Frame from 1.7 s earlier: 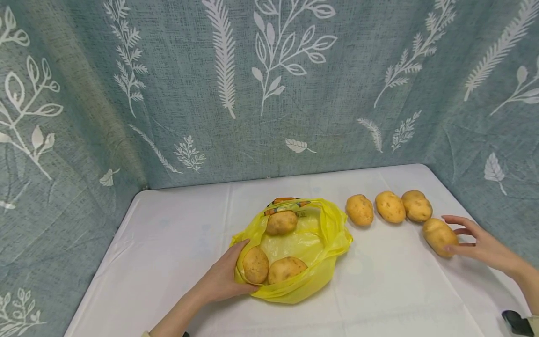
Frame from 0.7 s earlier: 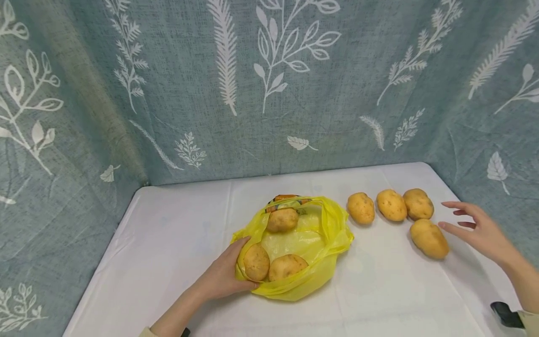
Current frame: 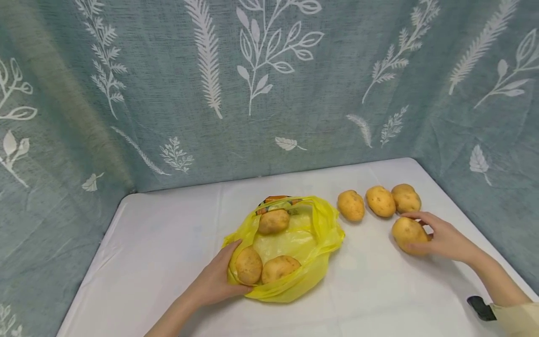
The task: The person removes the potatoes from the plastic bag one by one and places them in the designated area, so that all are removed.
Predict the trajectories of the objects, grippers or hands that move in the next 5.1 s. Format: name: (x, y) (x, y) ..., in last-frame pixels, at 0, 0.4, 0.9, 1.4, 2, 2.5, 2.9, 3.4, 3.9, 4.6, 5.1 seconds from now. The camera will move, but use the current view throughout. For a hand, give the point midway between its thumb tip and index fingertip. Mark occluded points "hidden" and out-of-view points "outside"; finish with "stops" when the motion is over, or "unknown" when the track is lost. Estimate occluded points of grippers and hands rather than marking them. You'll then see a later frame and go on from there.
large oblong potato: (410, 236) (423, 232) (429, 233) stops
right hand: (390, 228) (403, 222) (409, 222) (409, 221) (410, 221) (409, 215) (402, 208) (389, 197) (366, 193) (321, 198) (300, 208)

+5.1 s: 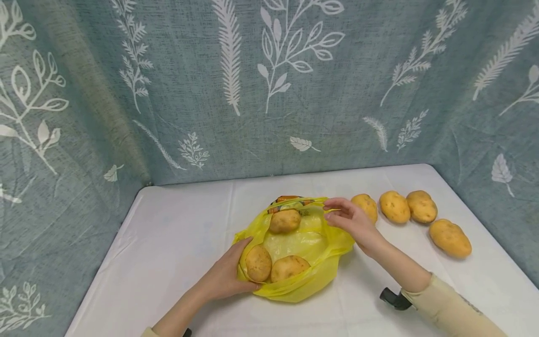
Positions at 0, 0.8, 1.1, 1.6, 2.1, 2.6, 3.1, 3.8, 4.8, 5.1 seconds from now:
lumpy yellow potato: (290, 269) (290, 269) (290, 269) (290, 269) (289, 271) (288, 272) (291, 268) (296, 253) (318, 234) (330, 231)
right hand: (313, 209) (289, 231) (286, 241) (282, 254) (282, 260) (282, 263) (285, 259) (291, 242) (315, 228) (328, 224)

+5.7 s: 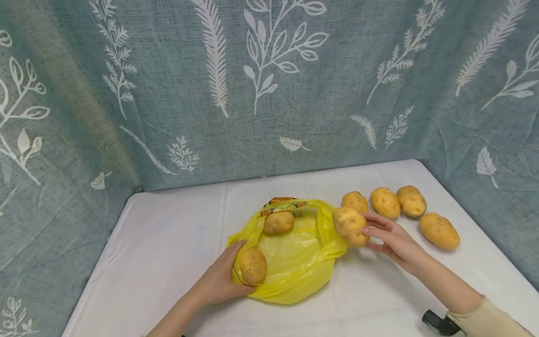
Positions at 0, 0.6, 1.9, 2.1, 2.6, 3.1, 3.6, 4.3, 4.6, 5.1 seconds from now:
lumpy yellow potato: (351, 227) (376, 228) (405, 233) (406, 233) (405, 236) stops
right hand: (349, 219) (372, 222) (398, 229) (399, 229) (400, 231) (399, 231) (399, 230) (401, 228) (400, 226) (384, 220)

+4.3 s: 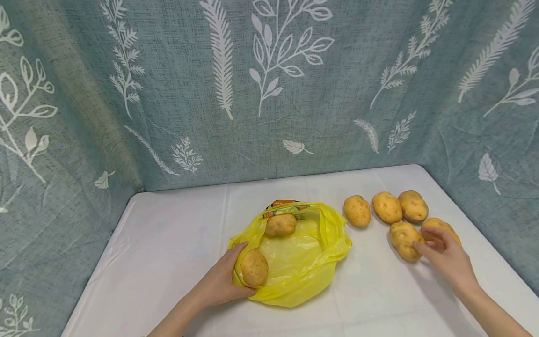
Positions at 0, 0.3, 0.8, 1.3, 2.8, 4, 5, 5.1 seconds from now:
right hand: (403, 232) (402, 230) (386, 224) (362, 215) (293, 217) (278, 220) (270, 218) (269, 218)

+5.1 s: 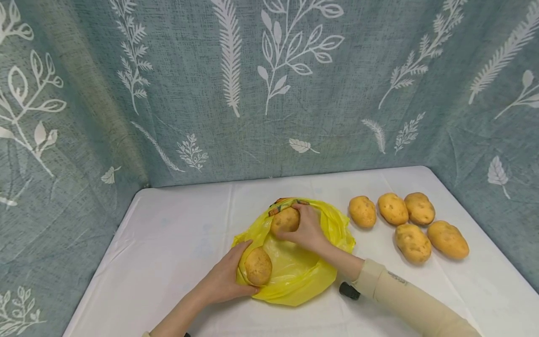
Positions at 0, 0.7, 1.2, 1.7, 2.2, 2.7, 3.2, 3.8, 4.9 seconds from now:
small oval potato: (286, 223) (285, 221) (288, 222) (293, 224) (300, 224) (314, 219) (332, 216) (351, 214) (374, 231)
right hand: (274, 217) (273, 217) (276, 218) (280, 219) (287, 220) (301, 216) (319, 213) (338, 212) (360, 227)

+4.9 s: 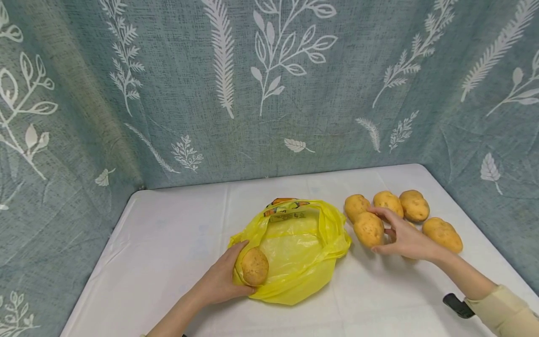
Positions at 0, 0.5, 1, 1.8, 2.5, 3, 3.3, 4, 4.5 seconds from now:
small oval potato: (369, 229) (369, 238) (370, 241) stops
right hand: (355, 226) (354, 235) (354, 239) (355, 241) (355, 240) (354, 231) (352, 227) (343, 221) (324, 218)

